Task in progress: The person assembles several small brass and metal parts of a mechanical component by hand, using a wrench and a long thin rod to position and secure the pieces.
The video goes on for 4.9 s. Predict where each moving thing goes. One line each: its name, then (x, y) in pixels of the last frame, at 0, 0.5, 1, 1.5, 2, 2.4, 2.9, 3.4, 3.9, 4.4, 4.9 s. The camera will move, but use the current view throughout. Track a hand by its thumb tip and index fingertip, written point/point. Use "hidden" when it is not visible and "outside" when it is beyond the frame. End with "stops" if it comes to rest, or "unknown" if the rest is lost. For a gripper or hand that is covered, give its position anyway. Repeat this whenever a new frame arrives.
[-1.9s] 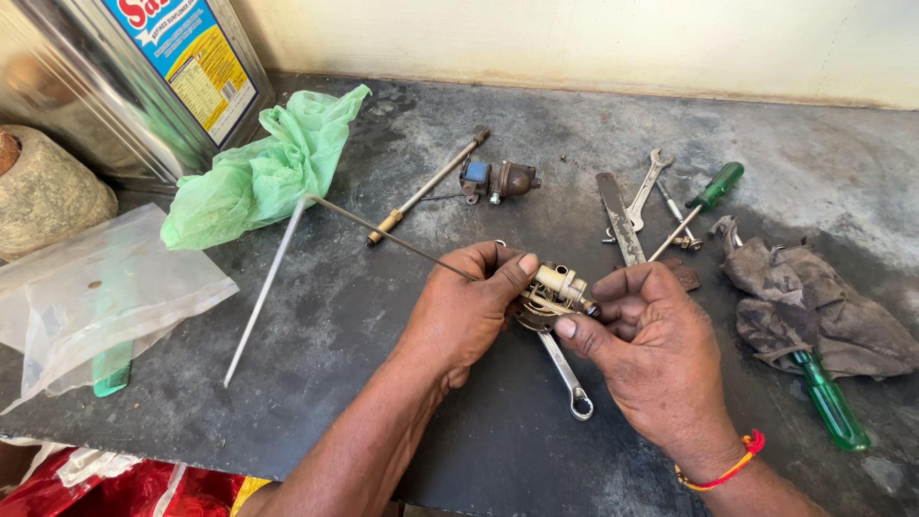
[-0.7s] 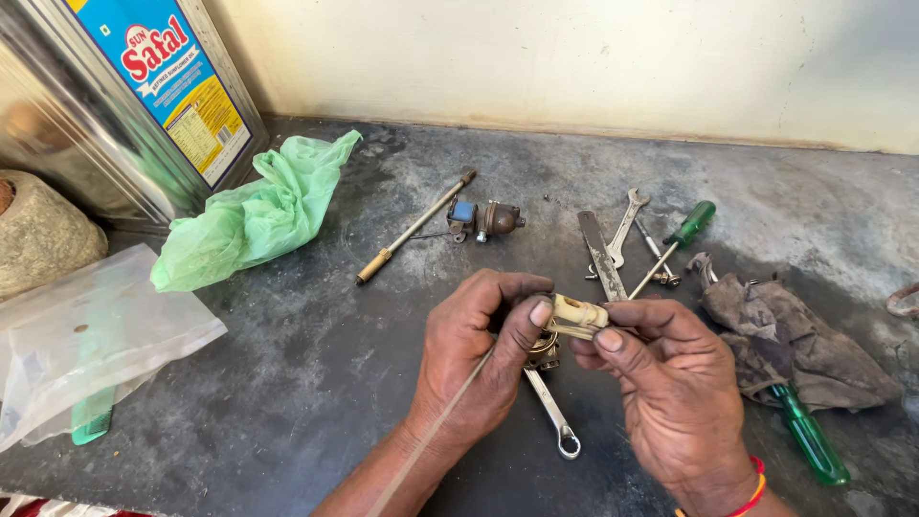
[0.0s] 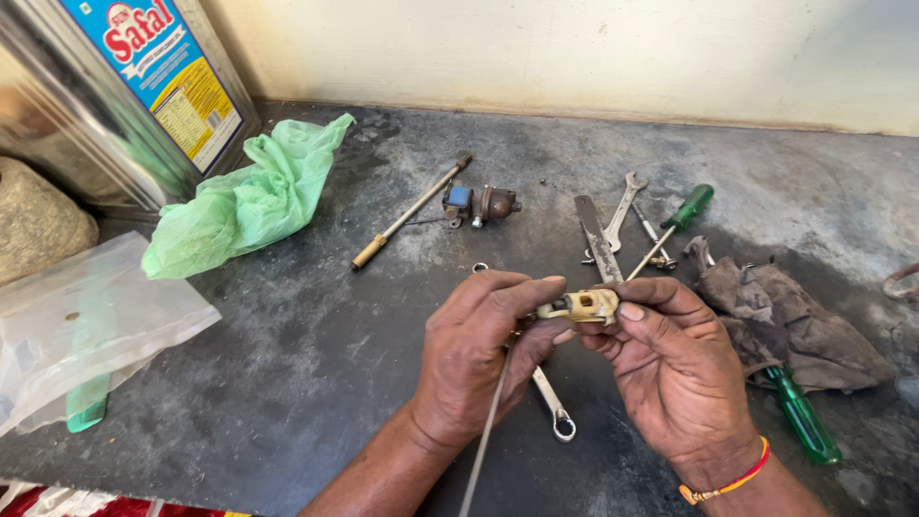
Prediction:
cream plastic slotted valve piece: (584, 306) (585, 316) (565, 329) (570, 302) (570, 297) (563, 308) (568, 313) (570, 320) (559, 341) (553, 346) (554, 347)
long thin bent metal rod: (485, 438) (472, 421) (459, 425) (493, 427) (510, 442) (501, 438) (512, 444) (507, 423) (495, 432) stops
left hand: (569, 331)/(556, 282) (570, 347)/(550, 288) (552, 345)/(532, 292) (544, 347)/(551, 256) (506, 342)/(545, 247) (524, 327)/(535, 244) (527, 330)/(545, 252) (524, 334)/(531, 283) (526, 351)/(544, 312) (517, 352)/(537, 312) (518, 355)/(540, 312)
right hand: (635, 308)/(626, 290) (641, 328)/(633, 299) (616, 358)/(614, 329) (607, 319)/(600, 303) (607, 313)/(602, 299) (599, 336)/(601, 312) (600, 328)/(601, 315) (618, 342)/(626, 317) (610, 371)/(618, 349) (601, 378)/(620, 360) (608, 379)/(621, 366)

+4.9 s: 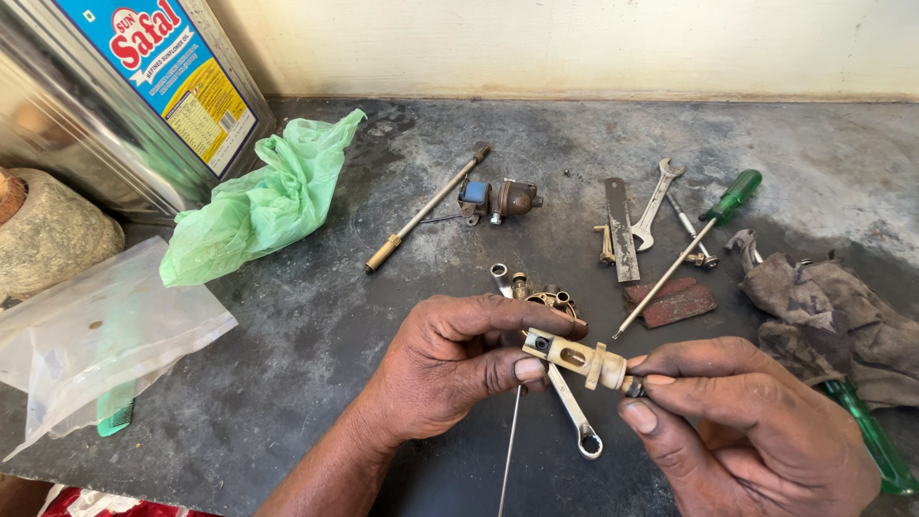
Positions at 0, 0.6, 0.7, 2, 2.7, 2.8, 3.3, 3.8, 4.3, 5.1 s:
cream plastic slotted valve piece: (577, 359) (580, 360) (580, 359) (577, 355) (585, 330) (594, 331) (604, 326) (612, 330) (667, 305) (648, 322)
long thin bent metal rod: (510, 457) (510, 457) (510, 457) (504, 458) (515, 449) (521, 450) (502, 469) (542, 478) (621, 434) (677, 451)
left hand: (538, 369)/(562, 320) (541, 370)/(564, 320) (540, 367)/(564, 321) (539, 365)/(563, 319) (549, 353)/(564, 306) (557, 356)/(568, 311) (586, 360)/(585, 307) (608, 377)/(604, 309) (610, 395)/(625, 416) (654, 420)/(660, 434)
right hand: (639, 394)/(654, 382) (640, 395)/(658, 382) (641, 394)/(659, 381) (635, 387)/(647, 369) (633, 363)/(652, 332) (628, 360)/(642, 331) (652, 341)/(647, 317) (652, 325)/(652, 314) (721, 299)/(720, 286) (699, 310)/(696, 296)

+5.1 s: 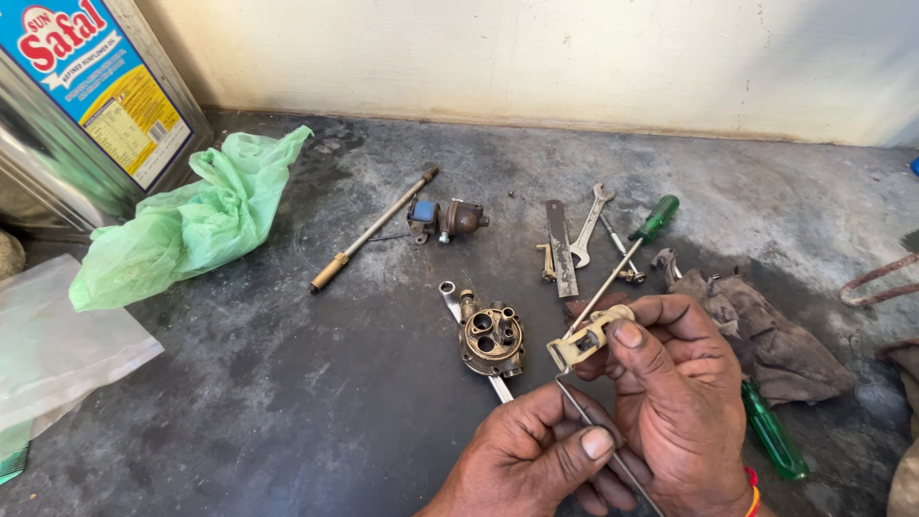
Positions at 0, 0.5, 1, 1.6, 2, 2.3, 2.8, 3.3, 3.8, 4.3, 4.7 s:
cream plastic slotted valve piece: (589, 337) (602, 324) (577, 316) (529, 341) (495, 337) (480, 334) (484, 325) (484, 310) (482, 315) (482, 311) (484, 308)
long thin bent metal rod: (617, 460) (594, 457) (574, 437) (493, 461) (462, 481) (446, 487) (426, 499) (432, 483) (426, 486) (433, 475) (431, 459)
round brass valve body: (491, 337) (491, 337) (491, 337) (491, 337) (491, 337) (430, 406) (433, 380) (446, 365) (445, 366) (447, 365) (453, 358)
left hand: (597, 431)/(602, 444) (585, 422)/(610, 428) (588, 444)/(551, 309) (512, 367)/(519, 307) (466, 354)/(477, 317) (448, 346)/(457, 316) (462, 335)/(468, 294) (464, 319)/(468, 284) (466, 323)/(467, 287) (467, 316)/(465, 282) (467, 309)/(467, 281)
right hand: (633, 326)/(629, 312) (651, 312)/(633, 301) (618, 314)/(603, 311) (565, 344)/(533, 349) (527, 344)/(497, 352) (532, 344)/(509, 354) (541, 337)/(507, 344) (557, 330)/(519, 337) (566, 324)/(503, 345) (554, 334)/(504, 338) (556, 339)/(506, 337)

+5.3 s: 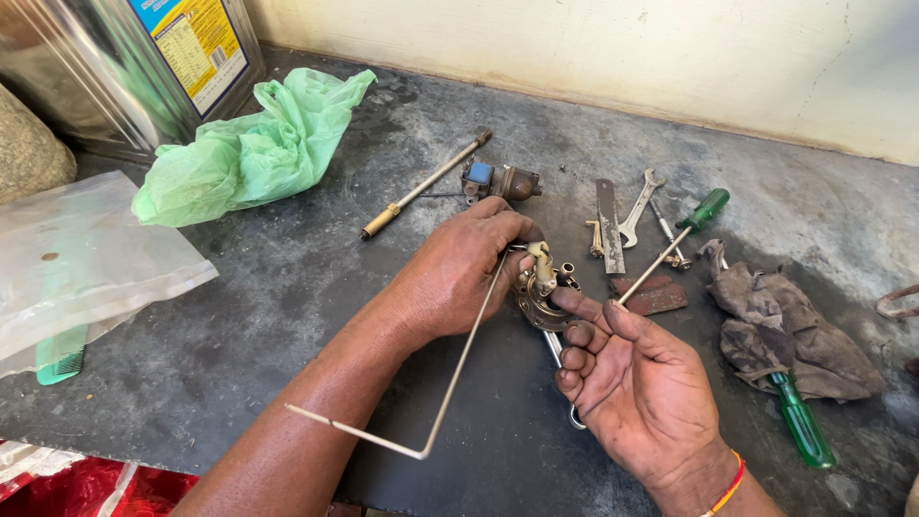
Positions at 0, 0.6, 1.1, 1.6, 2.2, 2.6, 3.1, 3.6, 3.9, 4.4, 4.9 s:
long thin bent metal rod: (455, 376) (476, 397) (484, 392) (466, 377) (458, 373) (422, 354) (391, 341) (390, 334) (384, 335) (404, 359) (516, 410)
left hand: (526, 265)/(530, 238) (534, 264)/(539, 243) (541, 265)/(545, 247) (535, 266)/(539, 249) (538, 265)/(548, 244) (537, 265)/(546, 243) (536, 264)/(548, 244) (533, 264)/(544, 242) (535, 265)/(547, 243) (532, 268)/(541, 247) (541, 272)/(540, 255)
right hand: (619, 306)/(561, 300) (675, 284)/(645, 272) (638, 293)/(615, 283) (572, 323)/(588, 276) (544, 319)/(573, 266) (559, 308)/(567, 276) (556, 308)/(570, 274) (542, 325)/(563, 273) stops

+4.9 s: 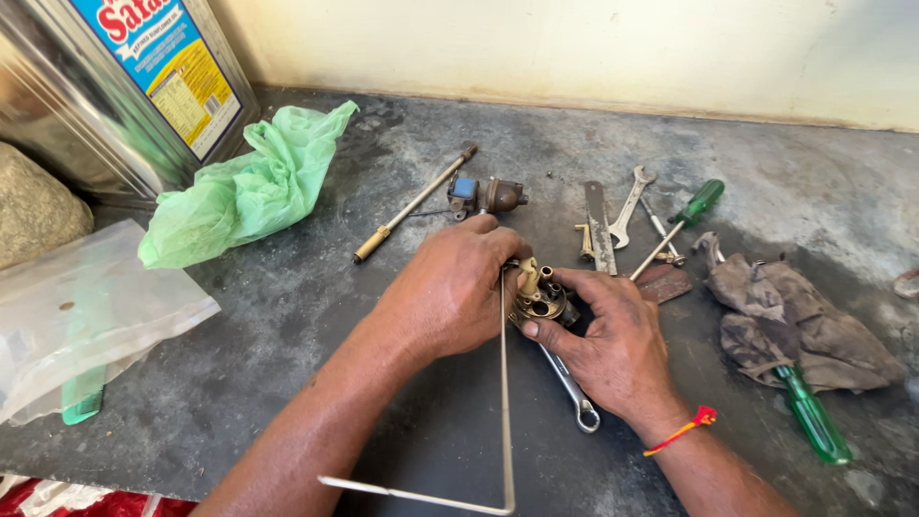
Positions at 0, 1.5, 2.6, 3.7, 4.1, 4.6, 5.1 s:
cream plastic slotted valve piece: (528, 279) (542, 278) hidden (552, 276) (555, 275) (562, 271) (555, 276)
long thin bent metal rod: (505, 416) (605, 382) (694, 287) (739, 236) (719, 234) (713, 231) (708, 221)
round brass valve body: (538, 303) (569, 300) (570, 298) (568, 296) (558, 295) (555, 292) (543, 302)
left hand: (520, 278)/(519, 262) (551, 272)/(532, 259) (548, 276)/(531, 269) (549, 319)/(545, 249) (542, 313)/(544, 249) stops
right hand: (527, 332)/(558, 277) (536, 322)/(564, 278) (558, 300)/(556, 252) (591, 266)/(562, 260) (600, 264)/(568, 256) (591, 255)/(565, 252) (558, 266)/(564, 258)

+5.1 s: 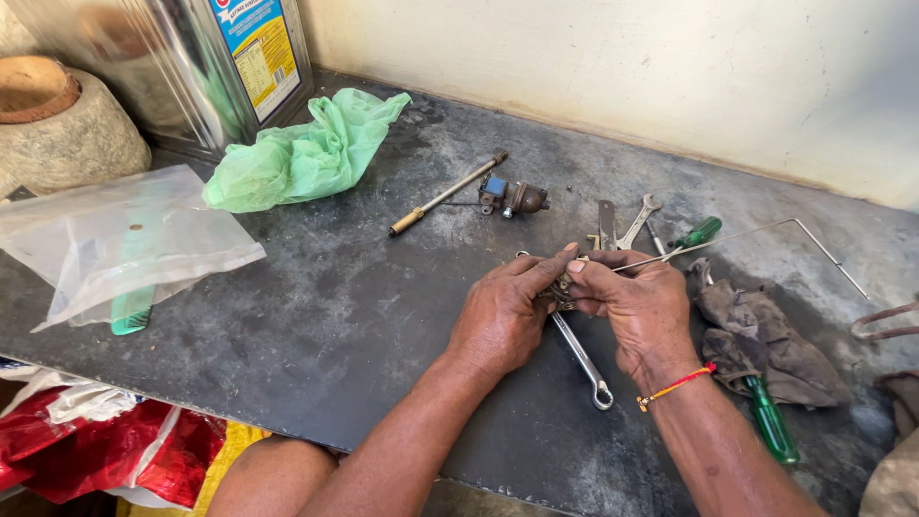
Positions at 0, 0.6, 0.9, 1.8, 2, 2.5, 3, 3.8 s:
long thin bent metal rod: (711, 243) (682, 201) (650, 191) (610, 172) (610, 170) (615, 171) (612, 148) (613, 157)
left hand: (554, 305)/(576, 246) (546, 306)/(557, 216) (544, 306)/(557, 216) (538, 297)/(560, 230) (558, 242)/(558, 203) (619, 224)/(619, 230) (614, 220)/(604, 230) (609, 227)/(601, 231)
right hand: (577, 265)/(581, 260) (590, 265)/(586, 257) (591, 269)/(582, 255) (587, 270)/(570, 260) (585, 267)/(570, 258) (589, 270)/(583, 262) (586, 271)/(586, 272) (594, 257)/(595, 250)

